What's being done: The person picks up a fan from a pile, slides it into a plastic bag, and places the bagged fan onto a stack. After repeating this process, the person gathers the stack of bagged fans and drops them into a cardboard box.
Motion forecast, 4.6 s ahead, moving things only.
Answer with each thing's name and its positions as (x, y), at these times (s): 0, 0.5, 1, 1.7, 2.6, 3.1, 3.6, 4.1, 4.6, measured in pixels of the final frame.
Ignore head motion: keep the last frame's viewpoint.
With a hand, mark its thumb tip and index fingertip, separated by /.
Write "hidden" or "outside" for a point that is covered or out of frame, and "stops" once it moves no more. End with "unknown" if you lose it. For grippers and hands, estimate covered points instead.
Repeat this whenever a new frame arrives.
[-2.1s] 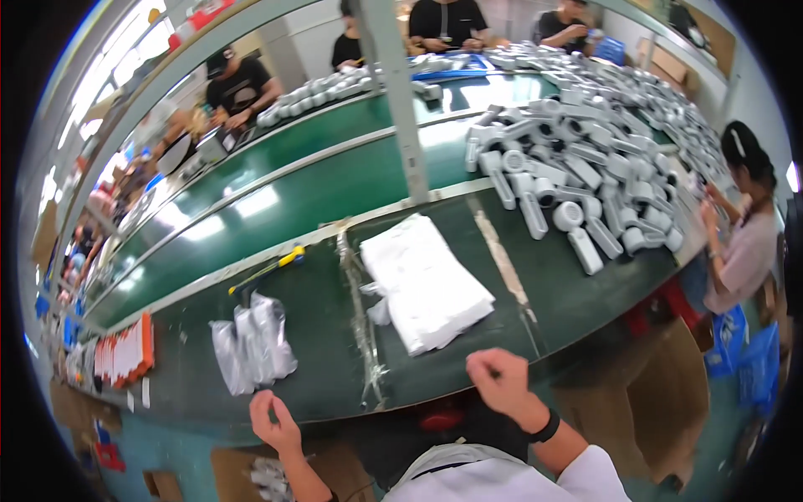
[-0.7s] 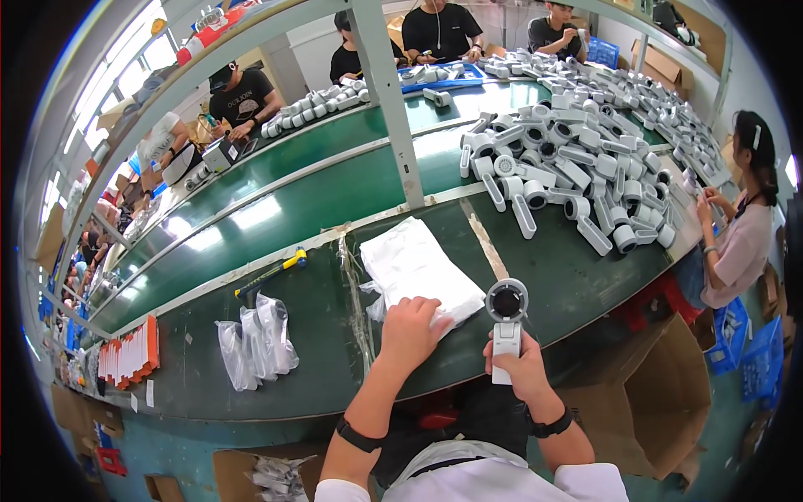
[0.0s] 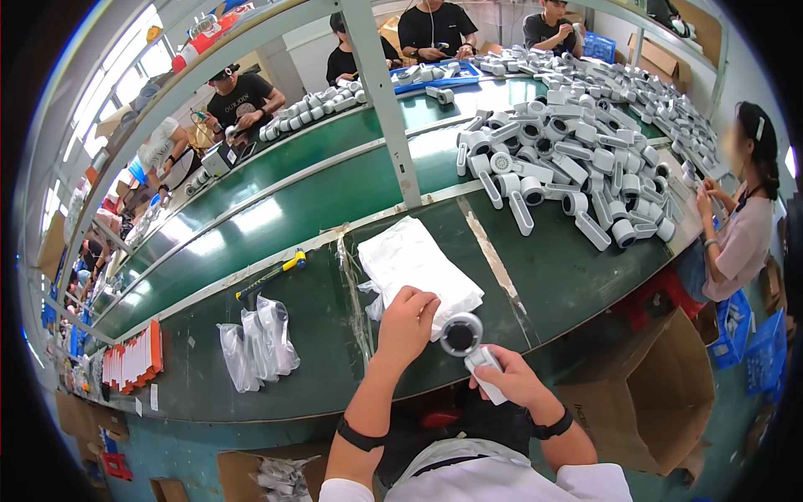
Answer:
white handheld fan: (472, 353) (455, 345) (450, 336) (454, 335) (460, 333) (454, 331) (438, 314) (451, 310) (374, 342)
clear plastic bag: (424, 279) (421, 277) (417, 279) (420, 287) (399, 301) (387, 302) (408, 310) (449, 320) (380, 341)
left hand: (435, 304)/(433, 301) (425, 310)/(424, 304) (421, 316)/(419, 311) (432, 324)/(425, 315) (446, 311)/(441, 307) (442, 318)/(436, 312) (464, 340)/(462, 332) (446, 353)/(437, 333) (375, 332)/(390, 314)
right hand: (477, 368)/(471, 353) (469, 357)/(478, 301) (462, 347)/(458, 313) (460, 348)/(465, 320) (475, 327)/(480, 298) (463, 324)/(468, 290) (460, 325)/(468, 288) (475, 315)/(470, 299) (441, 325)/(438, 326)

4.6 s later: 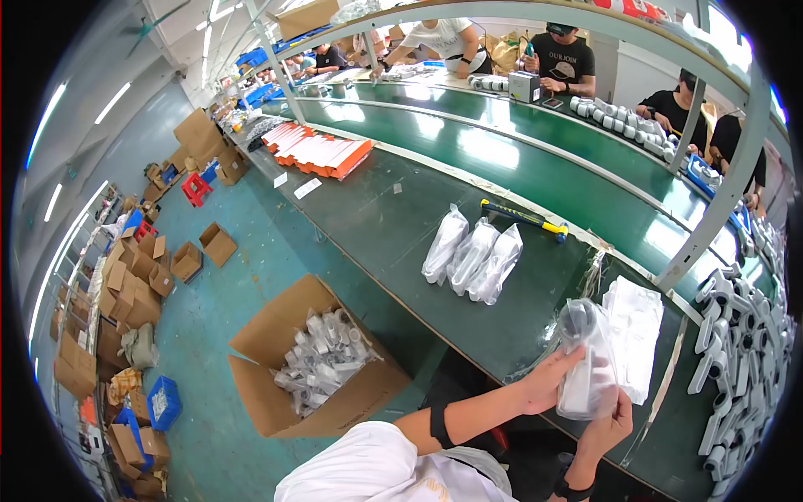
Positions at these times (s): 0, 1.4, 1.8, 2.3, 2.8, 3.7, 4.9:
white handheld fan: (581, 355) (434, 242) stops
clear plastic bag: (586, 359) (434, 241) stops
white handheld fan: (714, 418) (714, 418) (714, 418) (712, 417) (587, 438) (623, 437) (603, 420)
left hand: (582, 347)/(596, 344) (419, 260)/(413, 245) (474, 325)/(476, 320) (495, 328)/(497, 323) (591, 425)/(606, 412) (612, 375)/(611, 372) (617, 368)/(617, 366)
right hand: (613, 389)/(608, 387) (570, 404)/(569, 405) (674, 422)/(677, 420) (698, 431)/(708, 427) (565, 458)/(580, 440) (609, 446)/(613, 439) (600, 440)/(632, 404)

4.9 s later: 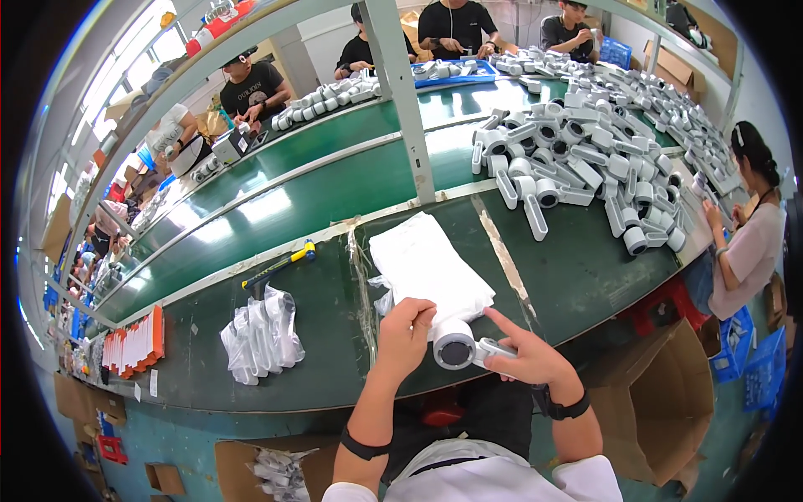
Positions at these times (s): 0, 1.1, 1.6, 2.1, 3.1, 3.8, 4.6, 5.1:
white handheld fan: (472, 351) (471, 340) (470, 337) (476, 336) (463, 320) (406, 339) (376, 314) (306, 311)
clear plastic bag: (433, 274) (434, 280) (441, 299) (463, 301) (465, 322) (411, 334) (378, 320) (308, 311)
left hand: (432, 310)/(431, 308) (434, 330)/(434, 328) (453, 355)/(451, 350) (446, 337)/(441, 326) (448, 367)/(446, 354) (401, 334)/(420, 327) (385, 343)/(382, 322) (319, 339)/(304, 336)
right hand: (489, 364)/(490, 309) (486, 354)/(480, 319) (479, 352)/(475, 327) (482, 346)/(480, 320) (470, 328)/(469, 309) (454, 329)/(450, 319) (461, 361)/(457, 353) (447, 361)/(448, 359)

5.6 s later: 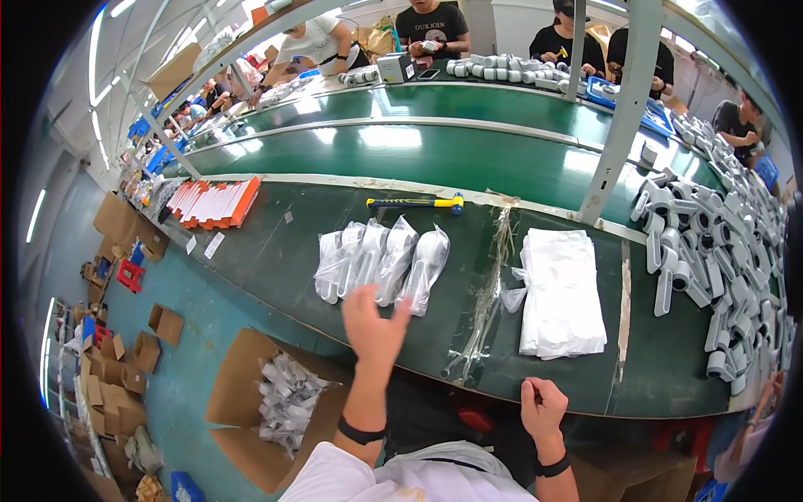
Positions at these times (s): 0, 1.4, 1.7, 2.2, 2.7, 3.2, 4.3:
left hand: (396, 297)/(367, 283) (390, 292)/(360, 265) (389, 295)/(365, 265) (393, 294)/(370, 268) (391, 298)/(368, 270) (391, 299)/(368, 270) (408, 294)/(386, 283)

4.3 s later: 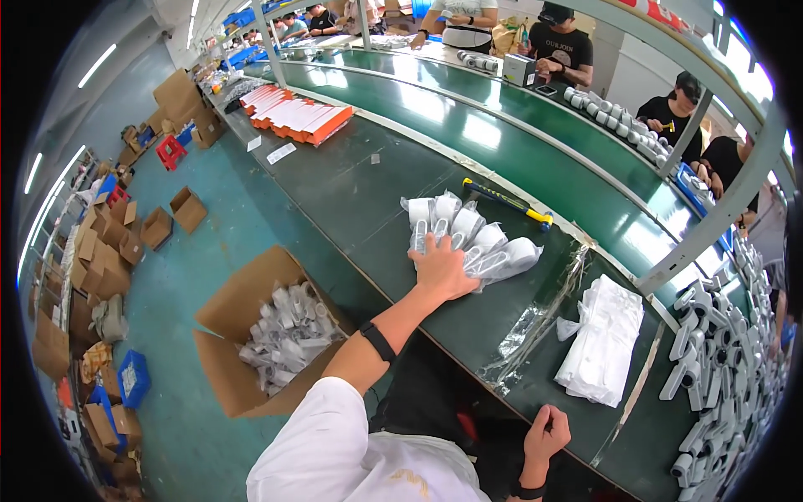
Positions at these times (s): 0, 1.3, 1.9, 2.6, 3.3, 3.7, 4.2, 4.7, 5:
white handheld fan: (419, 221) (394, 219) (391, 217) (388, 217) (392, 215) (392, 214) (391, 214) (342, 196) (221, 273)
clear plastic bag: (419, 221) (394, 219) (391, 217) (388, 217) (392, 215) (392, 214) (391, 214) (342, 196) (221, 273)
white handheld fan: (507, 260) (478, 258) (479, 254) (467, 260) (465, 258) (466, 259) (464, 259) (434, 244) (296, 282)
clear plastic bag: (508, 261) (480, 259) (483, 255) (466, 262) (463, 262) (464, 263) (463, 262) (436, 248) (296, 286)
bunch of bagged fans: (467, 238) (440, 233) (439, 231) (430, 236) (432, 234) (433, 232) (432, 231) (396, 208) (263, 266)
left hand: (473, 283)/(455, 263) (442, 279)/(432, 259) (458, 279)/(429, 252) (439, 284)/(422, 246) (444, 277)/(427, 246) (444, 272)/(427, 247) (441, 268)/(428, 245) (403, 255)/(384, 229) (283, 300)/(259, 285)
right hand: (545, 407)/(545, 409) (564, 402)/(566, 403) (554, 405)/(553, 410) (541, 408)/(541, 410) (540, 408)/(540, 412) (538, 407)/(540, 410) (540, 407)/(540, 410) (546, 408)/(546, 411) (551, 408)/(551, 411)

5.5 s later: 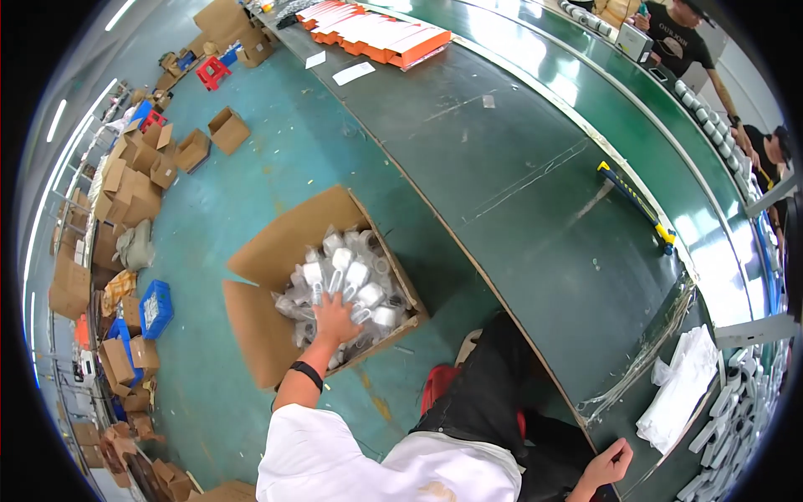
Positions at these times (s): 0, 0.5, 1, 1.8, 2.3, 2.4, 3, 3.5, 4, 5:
bunch of bagged fans: (348, 284) (350, 271) (361, 274) stops
white handheld fan: hidden hidden hidden hidden outside outside outside outside (658, 501) (676, 479)
clear plastic bag: hidden hidden hidden hidden hidden hidden hidden (680, 389) (684, 396) (694, 410)
left hand: (360, 327)/(348, 308) (372, 324)/(370, 304) (359, 307)/(352, 298) (579, 327)/(584, 315) (576, 319)/(576, 314) (576, 319)/(576, 314) (634, 393)/(647, 382) (641, 424)/(647, 417) (665, 419)/(663, 414) (669, 425)/(673, 422)
right hand: (622, 440)/(621, 441) (624, 444)/(622, 447) (616, 439)/(611, 443) (636, 487)/(641, 484) outside outside outside (626, 496)/(630, 493) (617, 487)/(626, 474) (644, 462)/(664, 434)

